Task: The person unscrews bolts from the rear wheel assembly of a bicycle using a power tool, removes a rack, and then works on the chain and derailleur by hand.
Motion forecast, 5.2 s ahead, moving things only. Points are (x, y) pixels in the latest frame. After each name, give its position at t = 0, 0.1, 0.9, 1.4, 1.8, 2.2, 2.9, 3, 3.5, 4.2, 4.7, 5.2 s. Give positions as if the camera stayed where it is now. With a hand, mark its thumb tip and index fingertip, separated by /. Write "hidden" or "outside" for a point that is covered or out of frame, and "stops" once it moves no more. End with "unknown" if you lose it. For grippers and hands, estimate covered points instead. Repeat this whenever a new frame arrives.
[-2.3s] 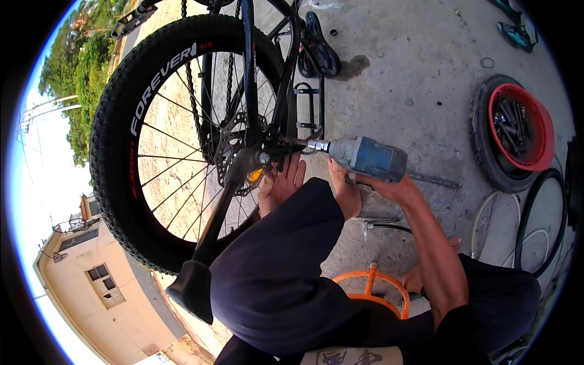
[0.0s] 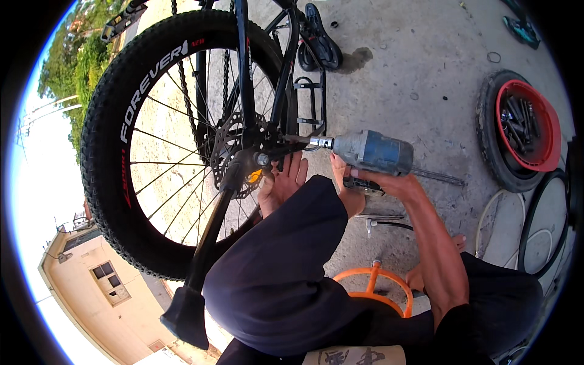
black fat-tire bicycle: (237, 114) (237, 114) (238, 113) (246, 110) (245, 110) (248, 104) (251, 103) (247, 106) (255, 97) (246, 103) (254, 97) (266, 77)
blue-gray cordless impact driver: (371, 155) (371, 154) (370, 154) (380, 148) (422, 147) (389, 167) (383, 176) (377, 179) (381, 169) (374, 165) (407, 161) (449, 155)
left hand: (265, 174)/(275, 159) (266, 174)/(276, 158) (266, 172)/(276, 159) (272, 169)/(289, 149) (303, 169)/(329, 148) (295, 158)/(313, 149) (292, 160)/(310, 149) (293, 167)/(307, 157) (294, 161)/(299, 148) (284, 167)/(289, 154) (285, 172)/(287, 159) (303, 242)/(293, 226)
right hand: (353, 174)/(356, 159) (353, 174)/(355, 160) (352, 175)/(354, 160) (369, 167)/(370, 145) (396, 172)/(398, 147) (366, 191)/(368, 168) (365, 183)/(361, 165) (362, 181)/(357, 163) (368, 180)/(361, 164) (360, 174)/(353, 157) (379, 176)/(373, 159) (433, 167)/(438, 157)

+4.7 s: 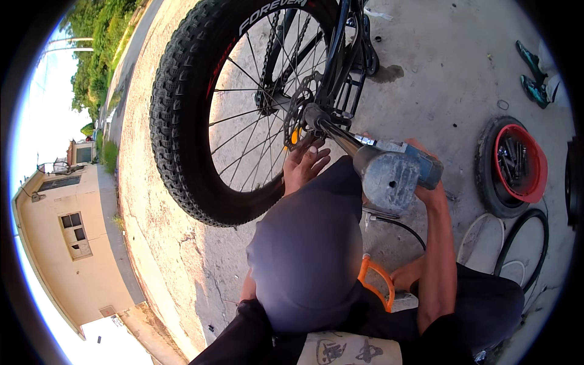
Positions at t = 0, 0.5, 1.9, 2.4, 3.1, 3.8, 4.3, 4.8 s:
black fat-tire bicycle: (301, 73) (318, 60) (352, 50) (377, 35) (343, 15) (339, 3) outside outside
blue-gray cordless impact driver: (415, 166) (447, 174) hidden hidden hidden hidden (321, 356) hidden
left hand: (314, 146)/(314, 137) (310, 218)/(299, 203) (293, 203)/(245, 185) (319, 198)/(299, 180) (270, 195)/(214, 167) (264, 171)/(237, 161) (260, 168)/(235, 157) (235, 179)/(226, 138)
right hand: (398, 167)/(397, 152) (434, 178)/(439, 171) (454, 168)/(470, 151) (438, 205)/(489, 104) unknown

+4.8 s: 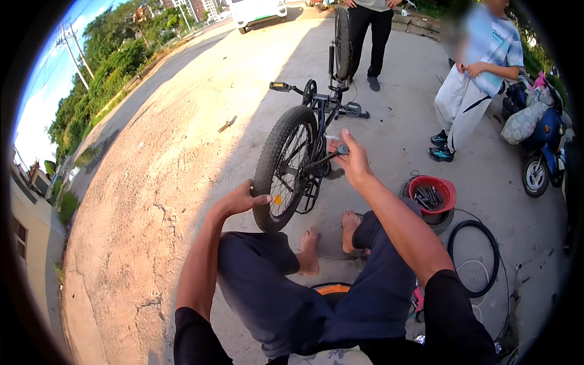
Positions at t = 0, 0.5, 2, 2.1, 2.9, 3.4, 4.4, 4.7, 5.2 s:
black fat-tire bicycle: (315, 123) (306, 133) (279, 140) (279, 139) (279, 147) (278, 146) (264, 152) (264, 155) (262, 162)
left hand: (271, 199)/(255, 187) (273, 210)/(265, 200) (226, 212)/(221, 205) (226, 211)/(221, 205) (223, 217)/(218, 211) (219, 218)/(215, 219) (210, 214)/(207, 221) (205, 223)/(204, 228) (205, 228)/(205, 232)
right hand: (346, 132)/(339, 137) (330, 132)/(330, 156) (278, 152)/(277, 143) (284, 143)/(285, 138) (310, 197)/(315, 204) (308, 199)/(320, 202) (313, 191)/(315, 199) (310, 188)/(311, 199) (307, 188)/(308, 200)

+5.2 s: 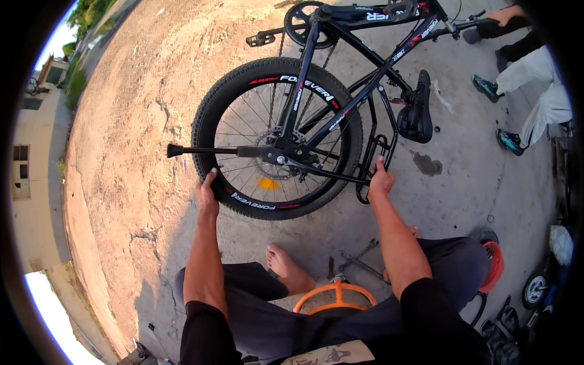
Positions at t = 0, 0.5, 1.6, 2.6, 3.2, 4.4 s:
black fat-tire bicycle: (333, 87) (327, 89) (327, 83) (328, 70) (307, 84) (303, 104)
left hand: (213, 171)/(214, 170) (215, 169)/(218, 170) (285, 195)/(261, 181) (299, 204)/(287, 202) (302, 214)/(290, 214) (393, 211)/(393, 219)
right hand: (381, 156)/(373, 171) (379, 156)/(372, 172) (373, 145)/(374, 156) (383, 142)/(387, 151) (385, 145)/(389, 156) (308, 187)/(343, 140)

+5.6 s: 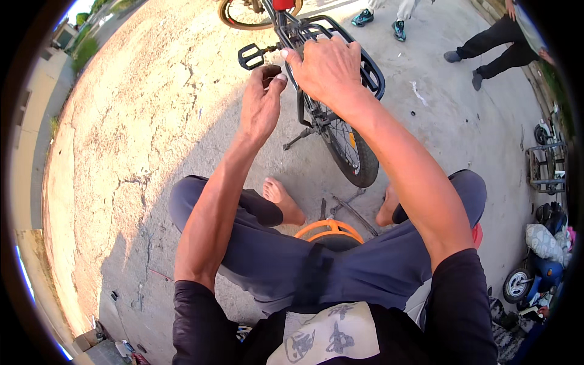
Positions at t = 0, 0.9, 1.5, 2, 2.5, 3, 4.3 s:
black fat-tire bicycle: (315, 68) (328, 61) (357, 124) (356, 125) (353, 115) (358, 89) (291, 54)
left hand: (282, 76)/(279, 72) (380, 114)/(351, 107) (336, 79)/(303, 94) (322, 77)/(294, 96) (321, 80)/(291, 99) (362, 86)/(337, 90) (287, 51)/(279, 72)
right hand: (289, 54)/(312, 61) (377, 146)/(370, 149) (368, 145)/(360, 150) (376, 141)/(370, 149) (374, 146)/(368, 154) (375, 150)/(366, 155) (397, 257)/(399, 255)

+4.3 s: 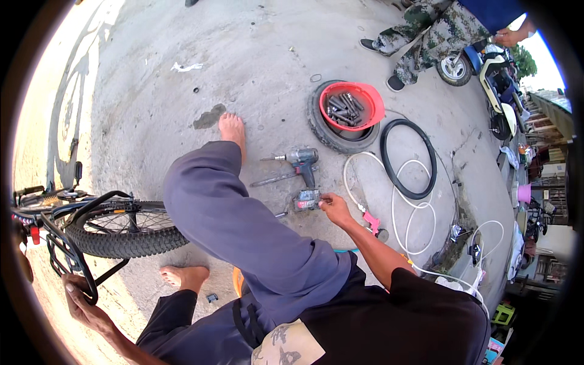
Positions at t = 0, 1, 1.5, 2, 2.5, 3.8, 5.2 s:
black fat-tire bicycle: (78, 224) (85, 204) stops
red hard hat holding metal sockets: (351, 106) (355, 112) (360, 122) (361, 122) (356, 112) (355, 106) (357, 122)
left hand: (68, 282)/(83, 286) (191, 154)/(185, 157) (228, 137)/(227, 127) (225, 140)/(226, 129) (226, 142)/(223, 126) (71, 278)/(82, 284) (234, 140)/(230, 129)
right hand: (322, 200)/(324, 194) (349, 111)/(352, 104) (351, 138)/(361, 127) (351, 133)/(359, 126) (328, 106)/(337, 97) (325, 140)/(330, 124) (347, 130)/(362, 124)

